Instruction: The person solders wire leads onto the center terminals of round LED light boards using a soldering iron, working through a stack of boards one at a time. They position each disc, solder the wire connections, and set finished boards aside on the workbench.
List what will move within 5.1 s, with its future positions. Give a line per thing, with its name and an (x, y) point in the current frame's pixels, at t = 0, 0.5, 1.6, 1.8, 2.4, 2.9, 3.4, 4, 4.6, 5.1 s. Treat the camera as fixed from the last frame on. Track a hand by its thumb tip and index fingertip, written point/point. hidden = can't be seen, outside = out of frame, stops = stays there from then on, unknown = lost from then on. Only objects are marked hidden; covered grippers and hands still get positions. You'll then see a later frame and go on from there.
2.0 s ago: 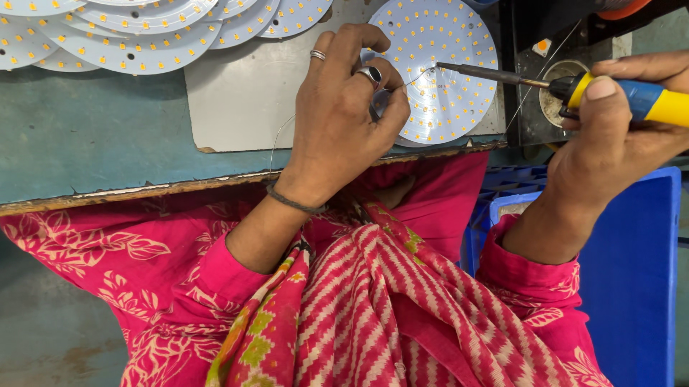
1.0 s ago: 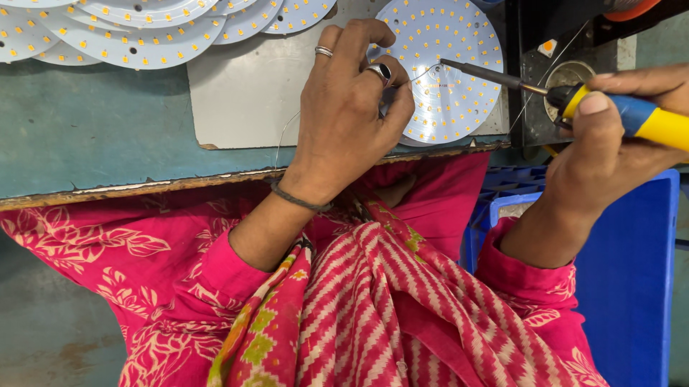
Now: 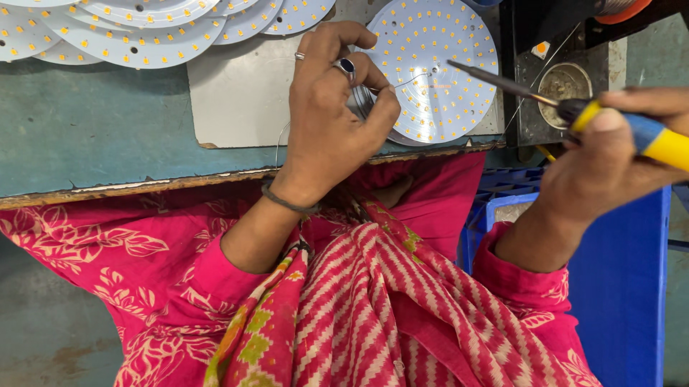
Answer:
yellow and blue soldering iron: (581, 114) (566, 116) (559, 111) (570, 109) (578, 104) (584, 109) (577, 111) (584, 115) (655, 156) (573, 128)
thin piece of solder wire: (395, 87) (397, 88) (406, 89) (405, 88) (405, 89) (407, 89) (403, 70) (398, 70) (330, 22) (341, 44)
round white LED board: (433, 69) (433, 69) (433, 69) (433, 69) (433, 69) (433, 69) (433, 69) (429, 68) (412, 47) outside
left hand: (384, 93)/(373, 88) (387, 93)/(373, 92) (397, 94)/(384, 93) (395, 93)/(383, 94) (395, 93)/(383, 95) (398, 93)/(384, 92) (396, 79)/(383, 81) (396, 81)/(378, 64) (332, 30)/outside (36, 9)/outside
right hand: (606, 116)/(618, 108) (596, 109)/(600, 112) (590, 106)/(595, 110) (600, 106)/(604, 108) (610, 98)/(622, 104) (614, 106)/(624, 104) (607, 104)/(620, 107) (614, 117)/(629, 110) (674, 184)/(647, 173) (603, 135)/(606, 129)

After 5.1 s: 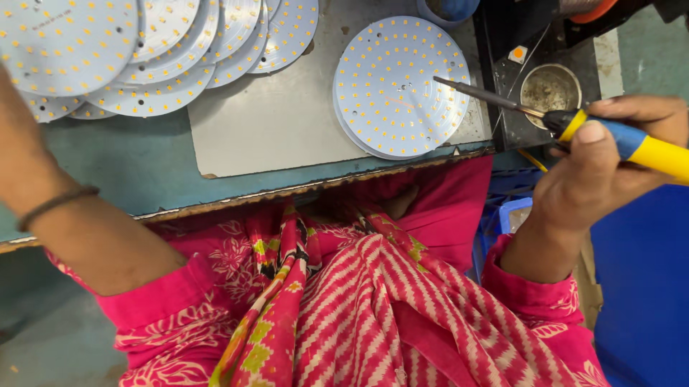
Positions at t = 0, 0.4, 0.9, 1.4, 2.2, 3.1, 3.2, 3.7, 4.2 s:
yellow and blue soldering iron: (567, 125) (553, 116) (551, 111) (549, 107) (554, 107) (558, 105) (558, 105) (549, 105) (587, 103)
thin piece of solder wire: (323, 69) (332, 85) (385, 100) (386, 100) (394, 97) (396, 93) (396, 92) (371, 90) (393, 87)
left hand: (73, 70)/(46, 52) (315, 96)/(307, 94) (378, 108)/(371, 105) (380, 106)/(372, 104) (389, 103)/(381, 99) (393, 99)/(381, 97) (392, 98)/(380, 97) (369, 93)/(355, 91) (385, 86)/(366, 82)
right hand: (597, 129)/(605, 121) (579, 116)/(596, 111) (577, 107)/(589, 108) (574, 104)/(592, 102) (590, 106)/(603, 100) (584, 101)/(599, 101) (585, 103)/(601, 99) (573, 96)/(595, 95) (611, 106)/(619, 100)

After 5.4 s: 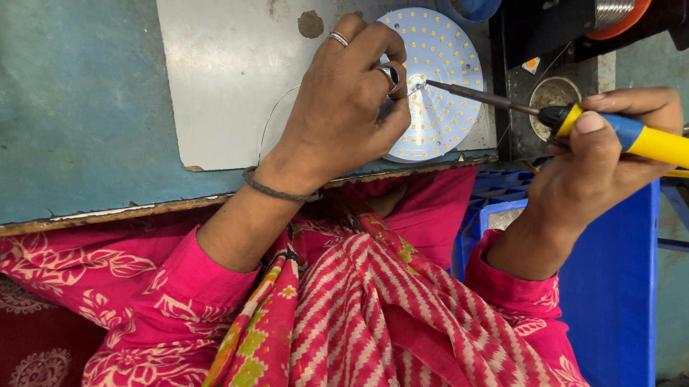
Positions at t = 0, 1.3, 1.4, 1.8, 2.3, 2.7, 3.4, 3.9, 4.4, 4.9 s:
yellow and blue soldering iron: (563, 120) (572, 119) (573, 118) (559, 119) (563, 122) (557, 120) (545, 130) (554, 128) (552, 130) (548, 131)
thin piece of solder wire: (408, 94) (406, 60) (407, 57) (409, 52) (407, 45) (408, 45) (392, 39) (402, 94) (403, 93) (408, 90)
left hand: (395, 98)/(382, 100) (396, 66)/(383, 71) (393, 62)/(382, 69) (393, 60)/(385, 61) (395, 51)/(387, 50) (396, 53)/(388, 51) (391, 46)/(375, 48) (393, 94)/(377, 93) (392, 95)/(384, 92) (398, 97)/(386, 96)
right hand: (593, 119)/(597, 119) (602, 116)/(612, 120) (603, 116)/(612, 120) (587, 119)/(595, 119) (591, 122)/(598, 121) (584, 123)/(592, 120) (576, 129)/(586, 123) (582, 126)/(591, 124) (582, 131)/(592, 126) (577, 128)/(583, 126)

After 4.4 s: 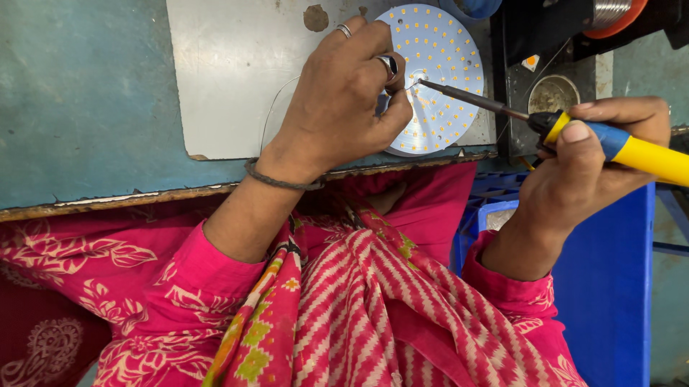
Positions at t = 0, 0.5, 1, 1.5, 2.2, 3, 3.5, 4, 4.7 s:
yellow and blue soldering iron: (551, 127) (547, 128) (544, 123) (554, 118) (546, 120) (587, 129) (595, 141) (606, 156) (583, 130)
thin piece of solder wire: (406, 89) (410, 87) (403, 67) (407, 50) (409, 48) (371, 38) hidden hidden (417, 77)
round white LED board: (419, 78) (419, 78) (419, 78) (419, 78) (419, 78) (418, 76) (215, 15) outside hidden
left hand: (394, 92)/(387, 88) (400, 93)/(388, 92) (389, 70)/(382, 68) (398, 55)/(389, 56) (404, 47)/(396, 44) (374, 31)/(356, 30) unknown
right hand: (580, 128)/(589, 123) (575, 125)/(581, 123) (571, 121)/(580, 120) (584, 120)/(596, 114) (570, 117)/(578, 116) (620, 155)/(592, 151) unknown

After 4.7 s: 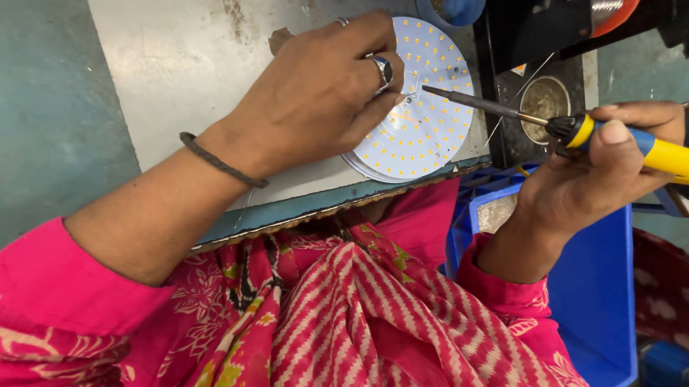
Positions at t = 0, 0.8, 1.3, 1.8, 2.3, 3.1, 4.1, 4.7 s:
yellow and blue soldering iron: (573, 130) (585, 121) (583, 130) (578, 130) (580, 138) (558, 137) (561, 135) (583, 140)
thin piece of solder wire: (403, 96) (406, 97) (410, 94) (412, 88) (396, 108) (397, 104) (399, 68) (269, 182)
left hand: (391, 100)/(381, 84) (390, 95)/(377, 91) (398, 88)/(377, 93) (401, 82)/(378, 88) (384, 104)/(373, 101) (386, 104)/(376, 96) (385, 74)/(376, 60) (379, 73)/(350, 28)
right hand: (622, 127)/(620, 126) (631, 121)/(635, 115) (623, 132)/(638, 120) (621, 134)/(641, 125) (618, 145)/(627, 132) (596, 138)/(599, 125) (597, 135)/(601, 125) (628, 150)/(636, 136)

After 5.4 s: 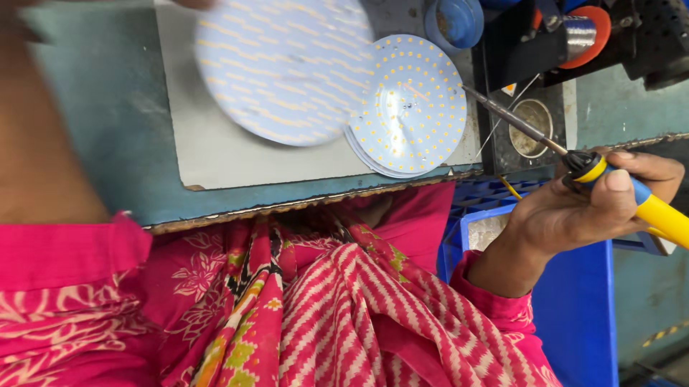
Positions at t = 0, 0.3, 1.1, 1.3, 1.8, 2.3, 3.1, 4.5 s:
yellow and blue soldering iron: (587, 168) (572, 174) (459, 122) (443, 132) (482, 128) (517, 141) (546, 138) (545, 137)
thin piece of solder wire: (190, 132) (127, 100) (382, 165) (382, 167) (369, 130) (328, 50) (371, 96) (381, 94)
round white LED board: (285, 59) outside outside stops
left hand: (279, 43)/(266, 32) outside (356, 155)/(351, 166) (367, 161)/(361, 174) (330, 115)/(329, 118) (316, 46)/(313, 45) (361, 87)/(346, 78) (366, 85)/(357, 79)
right hand: (622, 177)/(629, 167) (605, 188)/(611, 170) (401, 176)/(459, 137) (397, 175)/(444, 146) (420, 158)/(482, 143) (514, 172)/(531, 139) (589, 133)/(585, 138) (585, 132)/(591, 133)

